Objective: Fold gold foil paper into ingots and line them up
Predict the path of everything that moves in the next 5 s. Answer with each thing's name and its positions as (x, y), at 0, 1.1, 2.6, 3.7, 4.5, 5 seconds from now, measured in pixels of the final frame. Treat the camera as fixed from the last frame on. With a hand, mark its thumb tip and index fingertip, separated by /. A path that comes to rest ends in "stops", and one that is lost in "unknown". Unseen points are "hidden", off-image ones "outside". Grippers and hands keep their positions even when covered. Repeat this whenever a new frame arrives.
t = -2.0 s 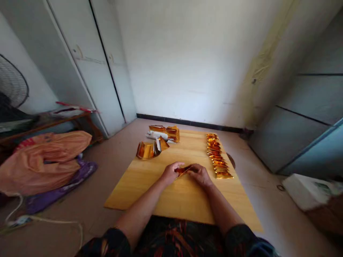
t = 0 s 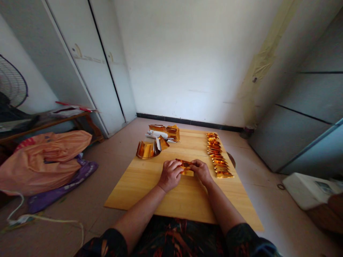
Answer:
left hand: (180, 172)/(184, 171) (183, 166)/(182, 166) (181, 165)/(182, 166) (182, 167)/(183, 164) (182, 166)/(181, 169) (181, 169)/(180, 170)

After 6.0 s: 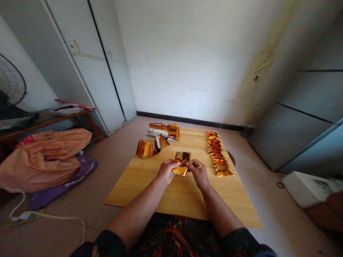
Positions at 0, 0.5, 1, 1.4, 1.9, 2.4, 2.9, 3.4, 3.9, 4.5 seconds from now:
gold foil paper sheet with white back: (182, 163) (183, 163) (185, 165) (183, 160) (182, 175) (183, 175) (180, 176) (184, 177) (184, 173) (182, 168)
left hand: (181, 164)/(179, 163) (182, 164)/(180, 163) (183, 165)/(181, 165) (177, 161)/(180, 162) (180, 178)/(182, 183) (178, 180)/(182, 183) (178, 179)/(181, 181) (177, 179)/(181, 180) (178, 176)/(181, 175) (177, 167)/(175, 171)
right hand: (186, 163)/(188, 166) (188, 157)/(189, 160) (191, 155)/(191, 158) (186, 163)/(185, 151) (185, 178)/(185, 182) (185, 183)/(183, 180) (182, 183)/(180, 173) (193, 182)/(191, 174) (190, 176)/(187, 177) (190, 165)/(189, 161)

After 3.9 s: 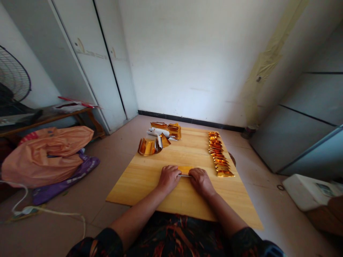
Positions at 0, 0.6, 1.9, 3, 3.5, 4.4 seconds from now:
left hand: (179, 175)/(182, 174) (178, 167)/(176, 170) (177, 166)/(175, 169) (177, 174)/(178, 176) stops
right hand: (190, 176)/(188, 176) (190, 165)/(190, 161) (192, 167)/(192, 167) (184, 170)/(189, 170) (187, 171)/(190, 170) (191, 170)/(188, 167)

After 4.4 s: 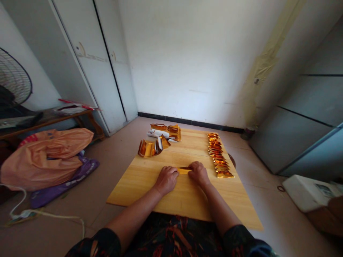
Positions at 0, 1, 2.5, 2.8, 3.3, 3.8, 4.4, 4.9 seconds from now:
left hand: (175, 176)/(179, 176) (183, 183)/(181, 177) (175, 165)/(181, 161) (177, 163)/(180, 162) (176, 164)/(179, 154) (172, 167)/(178, 164) (176, 165)/(179, 162) (176, 164)/(178, 164)

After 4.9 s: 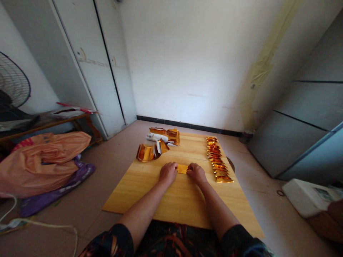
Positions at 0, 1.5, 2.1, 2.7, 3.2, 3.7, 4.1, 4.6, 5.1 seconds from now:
left hand: (175, 169)/(177, 168) (176, 173)/(179, 174) (176, 174)/(180, 173) (174, 175)/(179, 174) (172, 176)/(178, 174) (172, 177)/(177, 175) (172, 177)/(177, 175) (176, 179)/(178, 179) (177, 177)/(177, 179)
right hand: (190, 171)/(188, 169) (182, 171)/(183, 169) (196, 172)/(195, 172) (186, 170)/(184, 171) (178, 172)/(184, 168) (189, 174)/(188, 172) (192, 173)/(188, 170) (191, 175)/(188, 177) (191, 168)/(190, 161)

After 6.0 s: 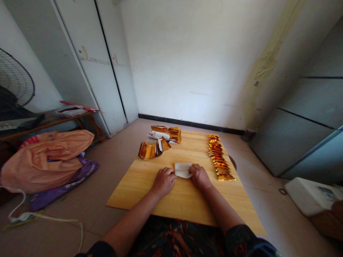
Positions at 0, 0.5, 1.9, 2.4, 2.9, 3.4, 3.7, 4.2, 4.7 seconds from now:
left hand: (174, 178)/(177, 180) (185, 186)/(187, 176) (183, 181)/(186, 175) (183, 179)/(186, 174) (178, 178)/(185, 171) (181, 178)/(185, 176) (182, 179)/(185, 176) (182, 176)/(183, 177) (181, 175)/(182, 176)
right hand: (193, 173)/(189, 173) (190, 175)/(190, 176) (190, 168)/(191, 163) (186, 172)/(184, 169) (187, 173)/(183, 171) (190, 182)/(187, 179) (188, 180)/(187, 177) (190, 179)/(188, 177) (189, 176)/(189, 176)

